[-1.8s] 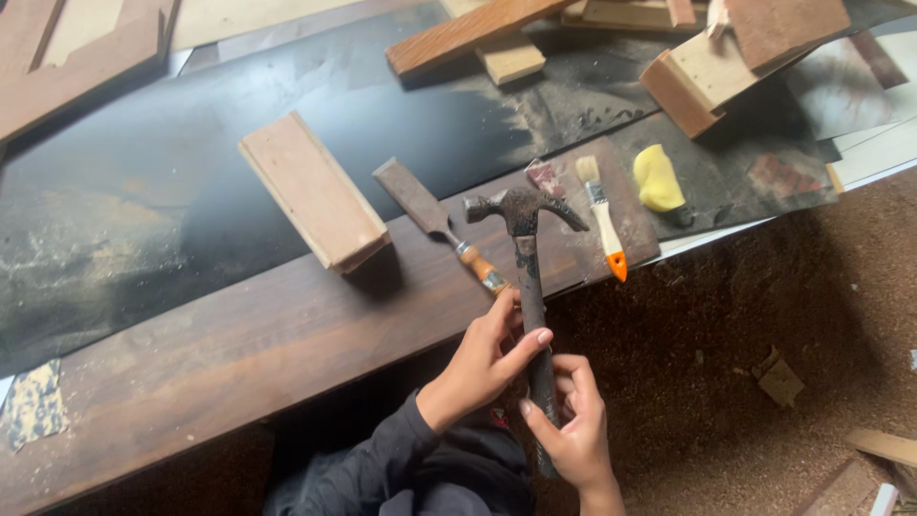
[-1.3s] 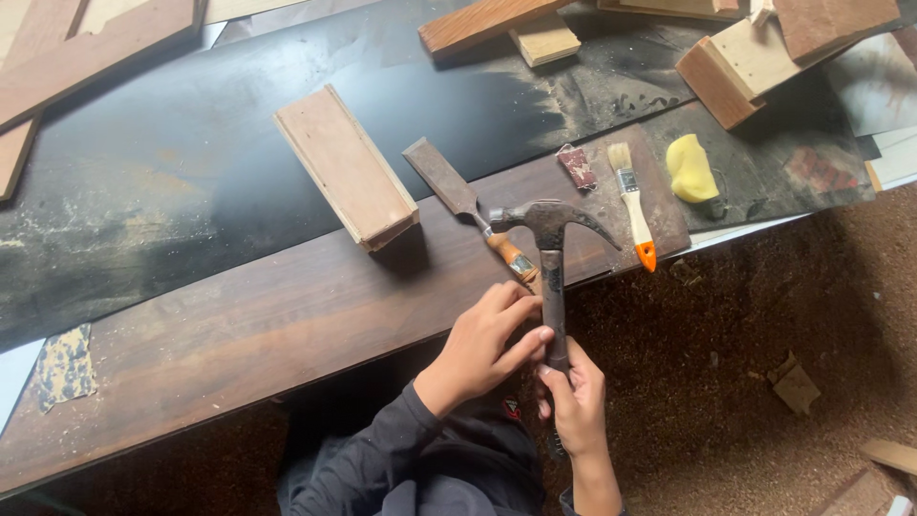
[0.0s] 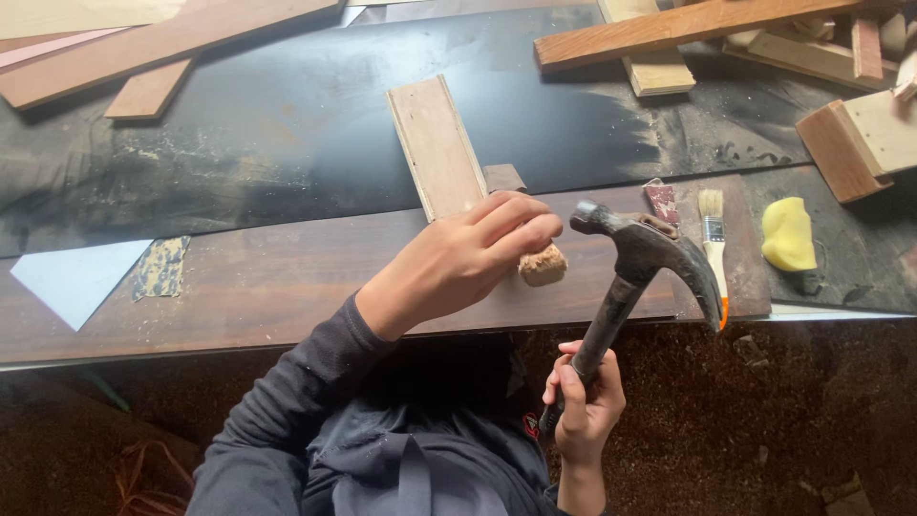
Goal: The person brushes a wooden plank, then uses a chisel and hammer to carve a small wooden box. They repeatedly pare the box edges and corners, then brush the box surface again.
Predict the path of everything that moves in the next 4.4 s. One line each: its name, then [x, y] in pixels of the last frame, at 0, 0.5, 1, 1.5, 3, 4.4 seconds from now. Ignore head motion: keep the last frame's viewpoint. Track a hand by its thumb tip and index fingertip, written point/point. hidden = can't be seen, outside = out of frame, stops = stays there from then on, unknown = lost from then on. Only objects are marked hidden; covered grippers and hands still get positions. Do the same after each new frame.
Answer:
claw hammer with dark handle: [619, 304] [608, 300] [647, 332] [615, 320] [624, 336] [604, 318]
wide chisel with wooden handle: [519, 222] [497, 178] [506, 165] [503, 160] [490, 138] [485, 134]
left hand: [526, 250]/[554, 225] [518, 209]/[552, 180] [539, 209]/[555, 165] [553, 210]/[557, 167] [554, 188]/[558, 166] [542, 180]/[546, 153]
right hand: [564, 365]/[564, 350] [549, 356]/[558, 346] [563, 369]/[581, 357] [553, 355]/[567, 353] [548, 349]/[563, 343] [533, 331]/[545, 327]

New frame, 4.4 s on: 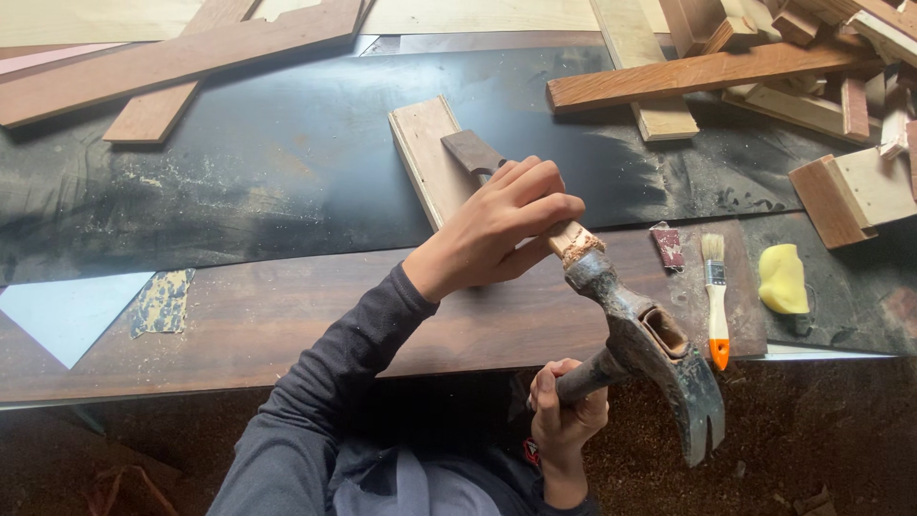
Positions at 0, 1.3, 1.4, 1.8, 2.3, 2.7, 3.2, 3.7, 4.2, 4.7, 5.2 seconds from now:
claw hammer with dark handle: [613, 361] [621, 333] [613, 332] [603, 329] [586, 322] [584, 321] [663, 298] [698, 264] [697, 257] [677, 241] [677, 241]
wide chisel with wooden handle: [509, 186] [526, 241] [529, 246] [529, 252] [526, 258] stops
left hand: [567, 237]/[574, 215] [561, 295]/[588, 302] [563, 298]/[592, 307] [561, 310]/[589, 309] [557, 332]/[582, 298] [595, 332]/[570, 311] [665, 307]/[629, 293] [702, 264]/[665, 254] [690, 277]/[670, 263] [552, 271]/[541, 260] [526, 312]/[519, 298]
right hand: [545, 371]/[556, 367] [571, 388]/[570, 387] [568, 387]/[566, 388] [570, 376]/[568, 383] [559, 368]/[556, 372] [558, 367]/[557, 363] [634, 344]/[652, 338] [677, 292]/[691, 287] [674, 286]/[701, 271] [551, 315]/[577, 283] [542, 319]/[567, 291]

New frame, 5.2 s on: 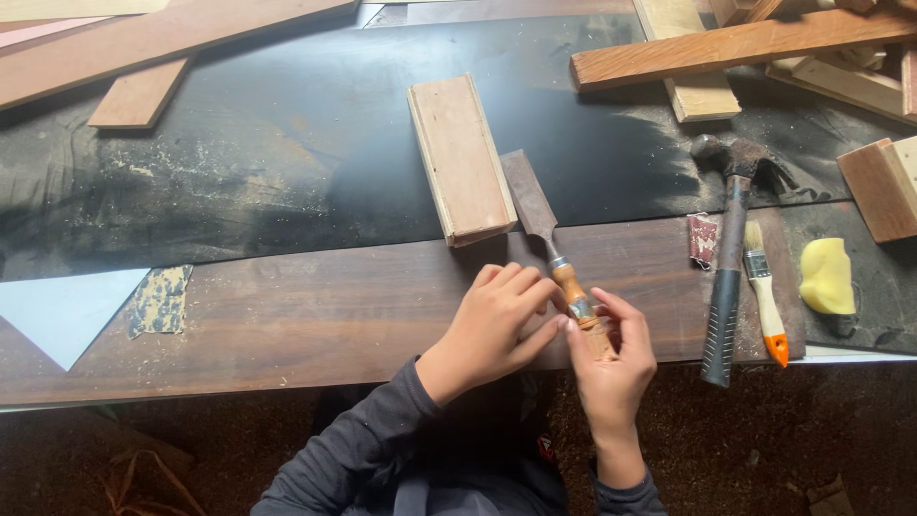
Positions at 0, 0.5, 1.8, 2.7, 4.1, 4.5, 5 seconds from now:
wide chisel with wooden handle: [555, 255] [570, 250] [573, 316] [557, 280] [537, 234] [531, 214] [533, 205]
left hand: [560, 320]/[552, 305] [495, 234]/[478, 200] [491, 224]/[479, 201] [489, 224]/[481, 200] [477, 221]/[479, 187] stops
right hand: [573, 322]/[600, 292] [617, 308]/[603, 276] [595, 378]/[606, 356] [581, 349]/[592, 331] [554, 276]/[564, 266] [549, 256]/[558, 252] [552, 258]/[561, 251]

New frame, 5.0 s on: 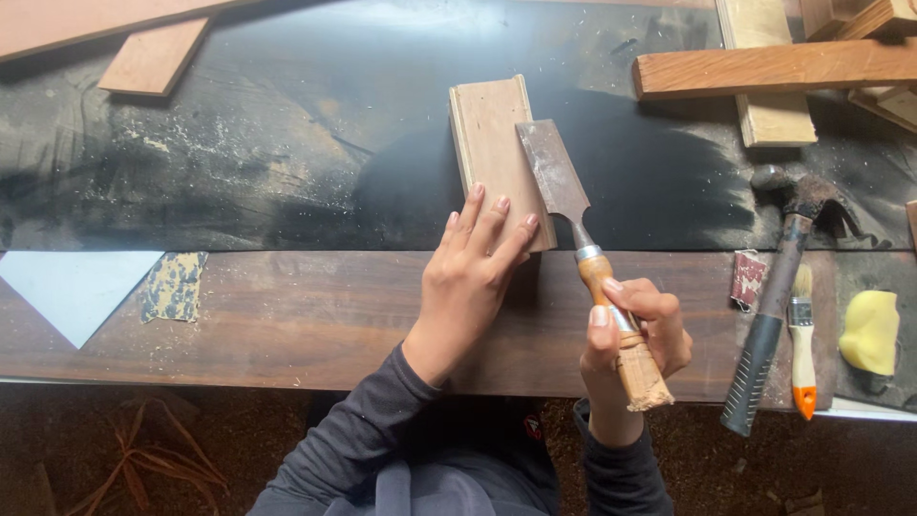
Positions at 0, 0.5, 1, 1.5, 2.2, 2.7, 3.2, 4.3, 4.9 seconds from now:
wide chisel with wooden handle: [583, 241] [576, 231] [579, 209] [577, 205] [560, 180] [581, 201] [580, 195] [545, 305] [518, 279]
left hand: [519, 250]/[531, 215] [519, 252]/[530, 218] [520, 254]/[532, 219] [514, 251]/[529, 218] [521, 255]/[532, 220] [525, 262]/[536, 227] [529, 266]/[540, 228] [505, 254]/[454, 189] [505, 248]/[450, 187]
right hand: [603, 312]/[614, 303] [596, 292]/[606, 282] [597, 264]/[607, 255] [606, 271]/[612, 263] [577, 248]/[590, 240] [596, 263]/[609, 253] [593, 255]/[602, 243] [572, 373]/[581, 358] [542, 356]/[558, 341]

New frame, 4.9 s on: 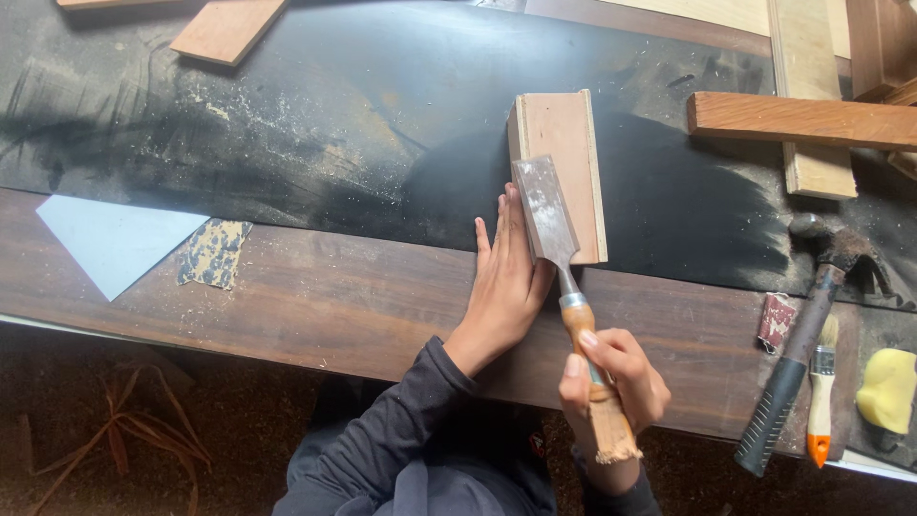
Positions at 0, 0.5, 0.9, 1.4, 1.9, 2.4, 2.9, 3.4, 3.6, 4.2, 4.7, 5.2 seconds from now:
wide chisel with wooden handle: [569, 287] [577, 277] [568, 247] [574, 250] [556, 217] [569, 236] [561, 203] [570, 218] [603, 206] [690, 252] [702, 269] [698, 277]
small pale wooden box: [557, 178] [556, 177] [554, 170] [555, 175] [554, 175] [557, 177] [556, 175] [555, 176] [566, 181] [571, 181] [510, 173] [502, 154]
left hand: [551, 258]/[508, 191] [551, 250]/[507, 187] [553, 247]/[505, 185] [550, 245]/[507, 183] [552, 249]/[512, 187] [550, 247]/[509, 186] [550, 251]/[508, 188] [548, 249]/[506, 186] [547, 251]/[518, 186] [606, 259]/[571, 183] [489, 206]/[519, 200] [558, 236]/[586, 176]
right hand: [583, 364]/[602, 352] [589, 331]/[601, 323] [583, 318]/[597, 309] [580, 301]/[596, 288] [567, 285]/[582, 277] [569, 286]/[586, 272] [578, 269]/[591, 264] [579, 274]/[595, 263] [618, 273]/[631, 255] [729, 327]/[729, 315] [755, 344]/[747, 334] [750, 355]/[746, 344]

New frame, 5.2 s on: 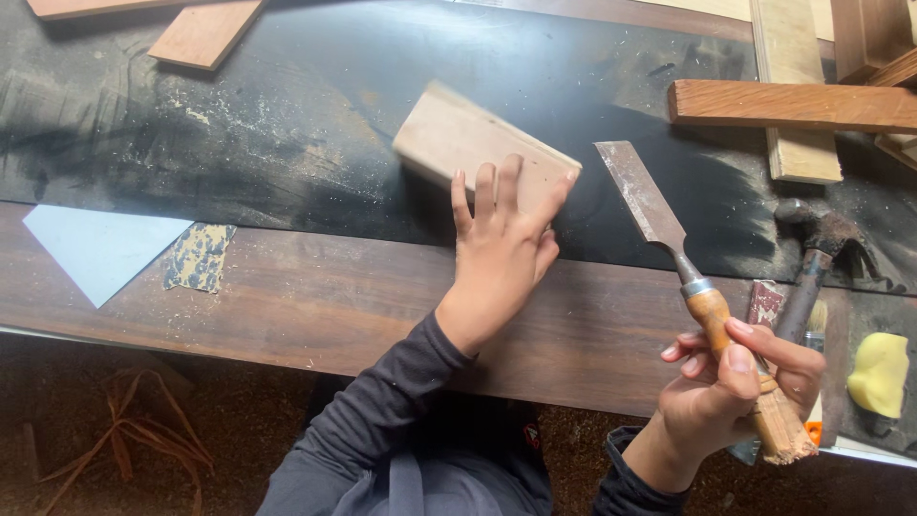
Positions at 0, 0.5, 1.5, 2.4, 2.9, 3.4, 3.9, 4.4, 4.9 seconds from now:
wide chisel with wooden handle: [689, 274] [664, 330] [606, 287] [607, 274] [600, 287] [609, 254] [601, 246] [596, 204] [603, 224]
small pale wooden box: [487, 153] [530, 165] [525, 167] [524, 174] [524, 182] [526, 176] stops
left hand: [547, 235]/[573, 174] [560, 250]/[545, 236] [558, 253]/[520, 170] [558, 251]/[520, 175] [562, 256]/[522, 183] [562, 256]/[521, 182] stops
right hand: [744, 352]/[740, 341] [720, 407]/[725, 391] [630, 354]/[639, 346] [627, 332]/[633, 327] [615, 337]/[619, 332] [622, 312]/[623, 304] [619, 289]/[620, 289] [612, 251]/[614, 252] [623, 277]/[624, 275]

